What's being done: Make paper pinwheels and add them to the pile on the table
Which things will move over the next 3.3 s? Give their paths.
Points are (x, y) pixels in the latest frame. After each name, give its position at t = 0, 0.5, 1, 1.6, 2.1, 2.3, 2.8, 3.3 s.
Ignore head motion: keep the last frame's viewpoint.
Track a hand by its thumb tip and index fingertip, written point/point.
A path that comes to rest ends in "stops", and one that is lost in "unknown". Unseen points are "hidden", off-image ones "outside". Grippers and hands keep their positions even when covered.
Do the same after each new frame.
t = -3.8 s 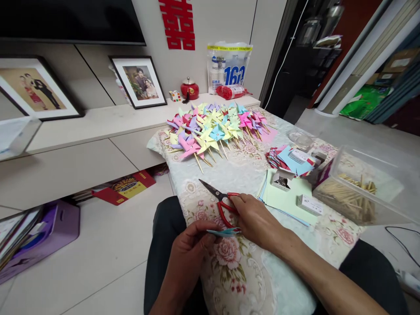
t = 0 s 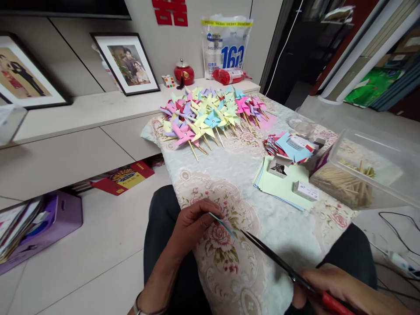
red-handled scissors: hidden hidden (277, 269) (276, 263) (277, 262) (277, 262) (294, 251) (276, 209)
light blue paper square: (223, 224) (223, 222) (222, 223) (223, 221) (225, 221) (225, 221) (228, 221) (237, 217)
left hand: (215, 214)/(219, 216) (218, 216)/(222, 218) (219, 217)/(223, 218) (219, 217)/(224, 217) (221, 216)/(225, 217) (221, 216)/(225, 218) (222, 216)/(227, 216) (229, 219)/(229, 217)

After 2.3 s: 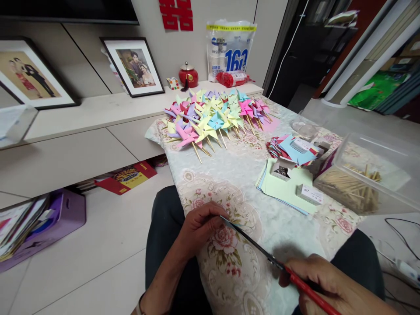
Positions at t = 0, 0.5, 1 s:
red-handled scissors: (281, 266) (298, 255) (280, 212)
light blue paper square: (228, 223) (231, 223) (240, 220)
left hand: (224, 218)/(228, 220) (225, 217)/(230, 218) (232, 221)/(232, 219)
right hand: (296, 303)/(293, 309) (294, 285)/(280, 270) (255, 224)/(256, 208)

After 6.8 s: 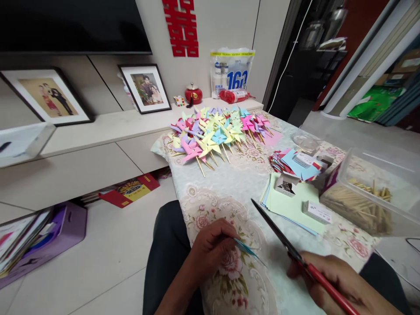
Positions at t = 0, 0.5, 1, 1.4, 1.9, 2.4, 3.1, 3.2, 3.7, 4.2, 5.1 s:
red-handled scissors: hidden (213, 196) (202, 194) stops
light blue paper square: (247, 249) (251, 269) (247, 251) (250, 175) (254, 181) (256, 183) (249, 182) (247, 185) (247, 183) (246, 184) (247, 188)
left hand: (237, 240)/(239, 244) (243, 256)/(243, 260) (239, 241)/(235, 243) (246, 174)/(240, 170) (250, 180)/(245, 175) (259, 185)/(252, 180) (249, 180)/(249, 183) (248, 179)/(249, 182) (251, 181)/(245, 176) stops

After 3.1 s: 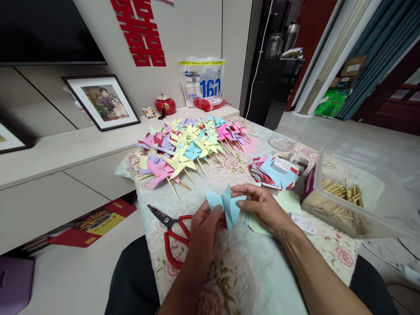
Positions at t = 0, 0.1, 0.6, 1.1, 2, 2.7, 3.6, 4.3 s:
left hand: (225, 204)/(226, 206) (224, 203)/(226, 205) (227, 206)/(221, 198) (227, 205)/(223, 199) (226, 204)/(220, 201) (229, 210)/(218, 198) (225, 210)/(219, 197) (224, 207)/(221, 200)
right hand: (236, 204)/(232, 190) (235, 206)/(230, 193) (229, 216)/(223, 204) (227, 220)/(220, 202) (227, 230)/(218, 207) (230, 225)/(220, 203) (239, 221)/(224, 203) (236, 211)/(225, 205)

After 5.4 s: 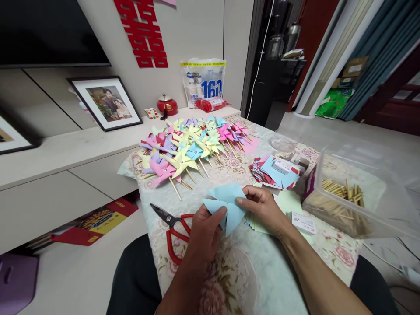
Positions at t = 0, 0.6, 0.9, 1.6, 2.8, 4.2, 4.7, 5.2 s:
light blue paper square: (227, 205) (231, 212) (233, 215) (233, 210) (226, 184) (223, 189) stops
left hand: (228, 206)/(227, 202) (234, 210)/(231, 209) (232, 208)/(230, 211) unknown
right hand: (236, 199)/(238, 203) (239, 200)/(239, 198) (239, 200)/(241, 200) (241, 196)/(244, 195) (239, 192)/(242, 194) (236, 204)/(230, 210) (236, 202)/(229, 203) (236, 205)/(229, 207)

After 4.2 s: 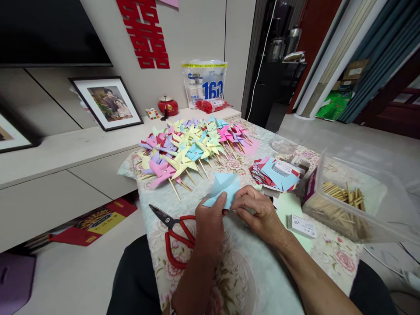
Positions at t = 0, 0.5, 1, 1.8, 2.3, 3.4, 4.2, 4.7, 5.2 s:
light blue paper square: (223, 191) (225, 191) (226, 192) (227, 191) (230, 191) (229, 194) (238, 209) (240, 202) (238, 202)
right hand: (236, 206)/(230, 212) (236, 205)/(229, 205) (236, 208)/(229, 209) (238, 201)/(241, 207) (240, 199)/(243, 206) (246, 192)/(246, 189) (242, 213)/(237, 181) (243, 203)/(243, 175) (243, 200)/(244, 175)

